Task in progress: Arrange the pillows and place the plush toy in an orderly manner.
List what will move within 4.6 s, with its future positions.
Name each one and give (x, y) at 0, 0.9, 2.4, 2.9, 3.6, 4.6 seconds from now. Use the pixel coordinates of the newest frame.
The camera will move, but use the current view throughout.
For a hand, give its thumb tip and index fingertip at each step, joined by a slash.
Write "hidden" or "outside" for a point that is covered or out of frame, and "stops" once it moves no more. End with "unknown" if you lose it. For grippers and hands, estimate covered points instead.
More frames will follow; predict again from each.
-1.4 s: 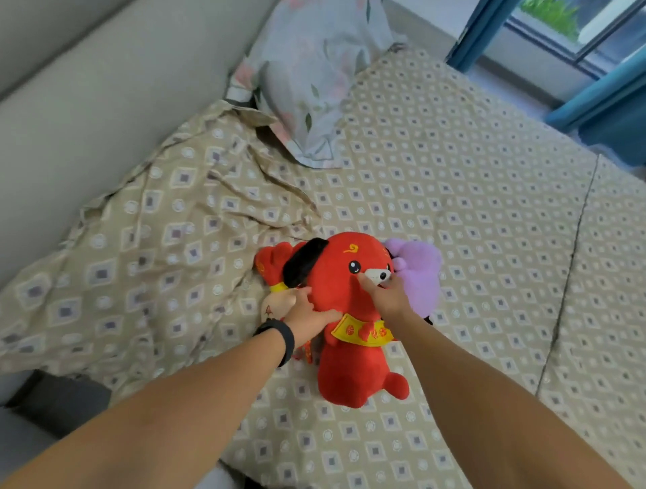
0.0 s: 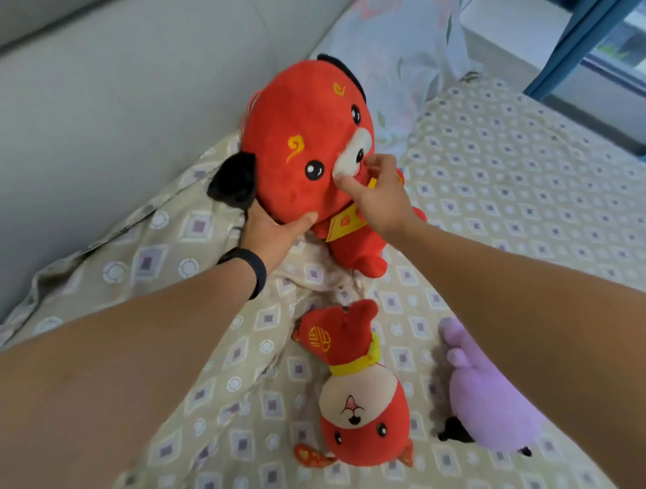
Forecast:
large red plush dog with black ears: (318, 166) (330, 170) stops
small red plush dog: (355, 388) (368, 413) (311, 307) stops
purple plush toy: (485, 398) (485, 398) (504, 389) (494, 382) (434, 329) (388, 315)
left hand: (316, 213)/(270, 184) (360, 439)/(317, 361) (370, 383)/(381, 370) (374, 399)/(382, 387) (439, 357)/(420, 301) (344, 353)/(338, 359)
right hand: (336, 174)/(362, 163) (379, 382)/(367, 406) (481, 410)/(495, 409) (483, 422)/(530, 407) (504, 291)/(484, 314) (435, 331)/(432, 324)

